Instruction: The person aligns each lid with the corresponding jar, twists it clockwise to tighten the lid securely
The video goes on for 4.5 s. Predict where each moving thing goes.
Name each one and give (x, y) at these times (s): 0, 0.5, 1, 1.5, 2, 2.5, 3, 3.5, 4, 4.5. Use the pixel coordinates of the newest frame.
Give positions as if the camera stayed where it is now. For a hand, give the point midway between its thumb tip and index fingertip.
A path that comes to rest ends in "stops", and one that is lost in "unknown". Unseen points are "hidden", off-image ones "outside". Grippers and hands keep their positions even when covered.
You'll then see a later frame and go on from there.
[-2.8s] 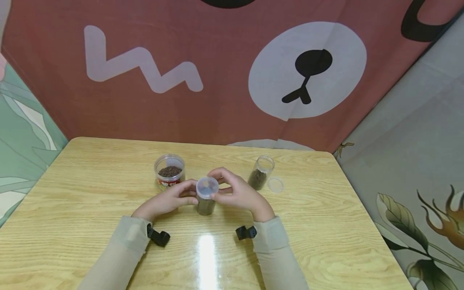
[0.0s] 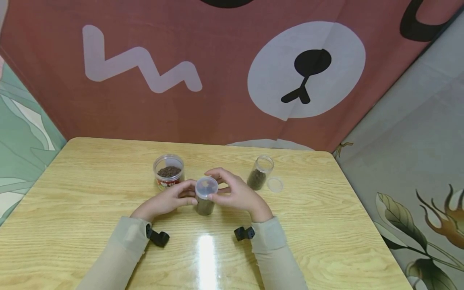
clear jar of dark grains: (205, 203) (205, 204) (205, 203) (205, 203) (205, 203) (206, 198) (208, 188) (208, 183) (207, 180) (207, 178)
round translucent plastic lid: (207, 188) (207, 187) (207, 187) (207, 187) (207, 187) (208, 182) (209, 172) (209, 167) (208, 164) (207, 163)
left hand: (203, 196) (203, 195) (203, 195) (203, 195) (203, 195) (203, 190) (205, 182) (204, 178) stops
right hand: (208, 186) (207, 188) (207, 188) (209, 187) (212, 193) (212, 188) (214, 179) (214, 174) stops

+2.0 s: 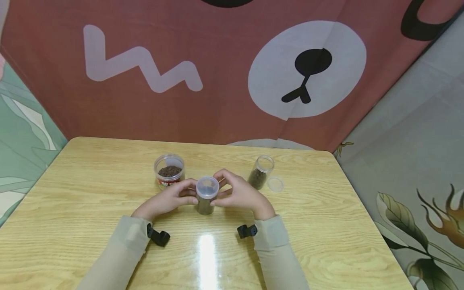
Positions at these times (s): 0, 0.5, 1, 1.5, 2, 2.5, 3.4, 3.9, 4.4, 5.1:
clear jar of dark grains: (206, 202) (207, 197) (208, 188) (208, 183) (207, 179) (207, 178) stops
round translucent plastic lid: (207, 187) (208, 181) (210, 171) (209, 167) (209, 164) stops
left hand: (203, 195) (203, 190) (205, 181) (204, 177) (202, 175) (201, 176) (200, 178) (202, 182) (218, 192) (241, 185)
right hand: (212, 192) (213, 188) (214, 179) (214, 174) (214, 172) (215, 171) (215, 172) (217, 170) (230, 164) (267, 153)

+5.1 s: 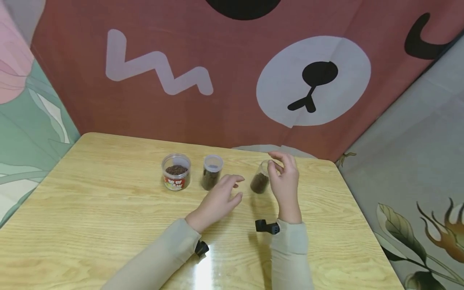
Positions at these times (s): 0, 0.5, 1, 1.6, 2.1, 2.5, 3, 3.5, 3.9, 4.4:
left hand: (245, 187) (250, 177) (253, 177) (260, 172) (263, 171) (266, 169) stops
right hand: (272, 157) (289, 162) (283, 169) (279, 179) (275, 185) stops

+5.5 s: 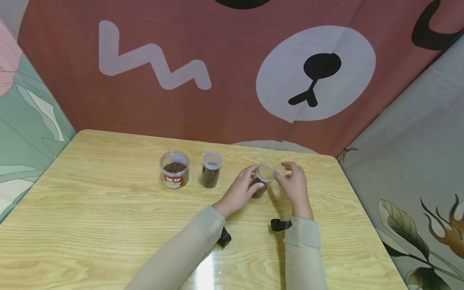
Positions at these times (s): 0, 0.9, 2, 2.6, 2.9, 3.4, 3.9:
clear jar of dark grains: (262, 181) (255, 186) (243, 192) (236, 200) (235, 201) (233, 204) (232, 204)
round translucent plastic lid: (281, 172) (277, 167) (269, 169) (257, 173) (248, 178) (240, 186) (238, 188)
left hand: (263, 174) (256, 180) (244, 185) (237, 191) (235, 192) stops
right hand: (281, 168) (275, 163) (272, 169) (260, 179) (252, 186) (245, 194) (243, 197)

